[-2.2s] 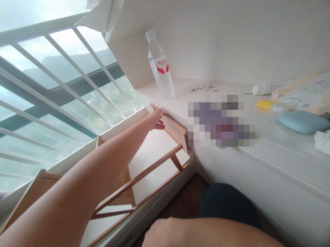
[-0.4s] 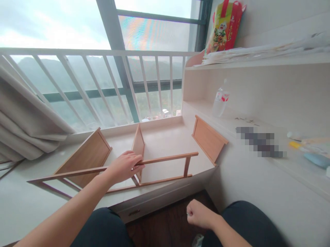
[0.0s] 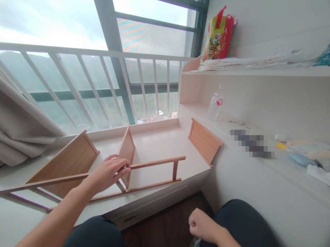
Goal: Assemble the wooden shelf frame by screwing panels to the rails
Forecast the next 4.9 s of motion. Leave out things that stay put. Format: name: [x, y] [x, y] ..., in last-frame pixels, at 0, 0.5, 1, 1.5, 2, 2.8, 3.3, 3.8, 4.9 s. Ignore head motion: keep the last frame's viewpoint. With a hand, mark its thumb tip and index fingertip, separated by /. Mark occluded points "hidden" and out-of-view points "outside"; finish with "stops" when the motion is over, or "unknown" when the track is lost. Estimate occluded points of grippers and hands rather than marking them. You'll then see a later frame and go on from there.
metal hex key: hidden [233, 231] [180, 246] [232, 202] [204, 205] [223, 211] [237, 215] [225, 211] hidden
left hand: [130, 168]/[128, 171] [167, 199]/[166, 208] [171, 211]/[164, 222] [167, 212]/[161, 225] [164, 205]/[159, 217] [164, 205]/[159, 217] [165, 205]/[161, 218] [174, 205]/[167, 215] [207, 192]/[209, 192]
right hand: [197, 231]/[199, 230] [233, 226]/[230, 231] [182, 233]/[174, 236] [237, 193]/[229, 189] [205, 201]/[202, 206] [188, 220]/[191, 232] [244, 216]/[235, 203] [230, 209]/[227, 196] [165, 236]/[165, 237]

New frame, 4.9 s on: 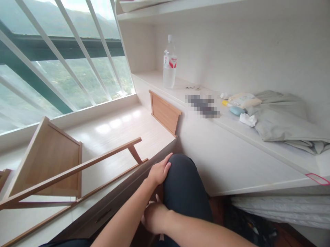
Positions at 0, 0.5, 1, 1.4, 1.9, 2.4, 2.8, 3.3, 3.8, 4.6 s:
metal hex key: hidden hidden hidden [160, 220] [157, 183] [145, 176] [140, 177] [132, 193] [134, 194] [139, 194]
left hand: [171, 165]/[174, 164] [194, 160]/[198, 157] [182, 156]/[183, 160] [158, 165]/[159, 162] [151, 181]/[150, 171] [162, 186]/[155, 175] [178, 203]/[168, 182] [197, 216]/[201, 207] [78, 229]/[102, 223] [21, 239]/[27, 233]

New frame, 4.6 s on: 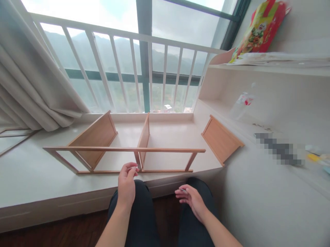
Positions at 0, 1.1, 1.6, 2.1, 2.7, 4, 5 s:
wooden shelf panel: [221, 140] [221, 140] [221, 140] [221, 140] [221, 140] [218, 136] [194, 136]
metal hex key: [183, 191] [287, 116] hidden hidden hidden hidden hidden
left hand: [135, 167]/[135, 166] [151, 167]/[149, 169] [157, 169]/[154, 172] [159, 170]/[156, 174] [159, 171]/[155, 175] [161, 172]/[158, 180] [186, 163]/[187, 154]
right hand: [185, 187]/[181, 190] [280, 119]/[277, 120] [275, 131]/[274, 130] [276, 133]/[273, 133] [273, 107]/[269, 102] [224, 155]/[227, 155] [194, 154]/[194, 157]

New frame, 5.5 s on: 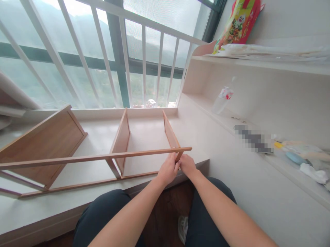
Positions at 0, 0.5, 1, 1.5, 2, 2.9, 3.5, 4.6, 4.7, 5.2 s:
wooden shelf frame with two panels: [109, 156] [109, 156] [110, 157] [108, 156] [108, 158] [108, 158] [109, 158] [122, 156] stops
wooden shelf panel: [171, 135] [173, 135] [178, 136] [171, 138] [170, 138] [174, 138] [174, 138] [171, 135] [172, 135] [182, 134]
left hand: [179, 162]/[179, 150] [179, 162]/[179, 148] [179, 163]/[181, 155] [177, 165]/[177, 157] [176, 165]/[177, 159] [177, 166]/[178, 159] [178, 166]/[180, 159] [188, 153]/[190, 148] stops
right hand: [177, 159]/[175, 159] [178, 161]/[175, 157] [176, 162]/[175, 158] [175, 163]/[173, 160] [175, 163]/[174, 160] [176, 163]/[175, 163] [177, 164]/[176, 162] [176, 166]/[174, 162] [176, 166]/[175, 162] [187, 163]/[181, 162]

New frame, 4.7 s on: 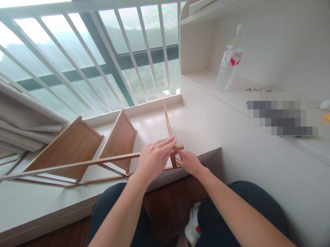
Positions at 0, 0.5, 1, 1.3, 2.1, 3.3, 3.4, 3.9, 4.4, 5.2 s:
small metal screw: hidden hidden hidden hidden [186, 152] [185, 149] [184, 150] [176, 149] hidden hidden
right hand: [174, 159]/[174, 155] [185, 156]/[179, 154] [187, 154]/[182, 154] [184, 149]/[180, 147] [195, 145]/[190, 142] [185, 152]/[185, 153] [185, 151]/[185, 153] [188, 144]/[190, 144] [178, 158]/[174, 159] [177, 151]/[180, 150]

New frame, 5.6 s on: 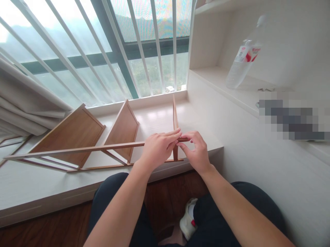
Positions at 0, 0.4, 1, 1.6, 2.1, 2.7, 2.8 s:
wooden shelf frame with two panels: [103, 148] [106, 142] stops
metal hex key: hidden hidden hidden hidden [194, 142] [198, 131] [203, 123]
small metal screw: [178, 140] [183, 126] hidden hidden hidden hidden hidden
left hand: [175, 139]/[184, 135] [174, 132]/[182, 129] [176, 132]/[182, 126] stops
right hand: [179, 142]/[182, 138] [177, 134]/[179, 131] [184, 135]/[186, 129] [194, 141]/[192, 140] [194, 143]/[192, 144] [197, 128]/[198, 131] [202, 125]/[203, 127]

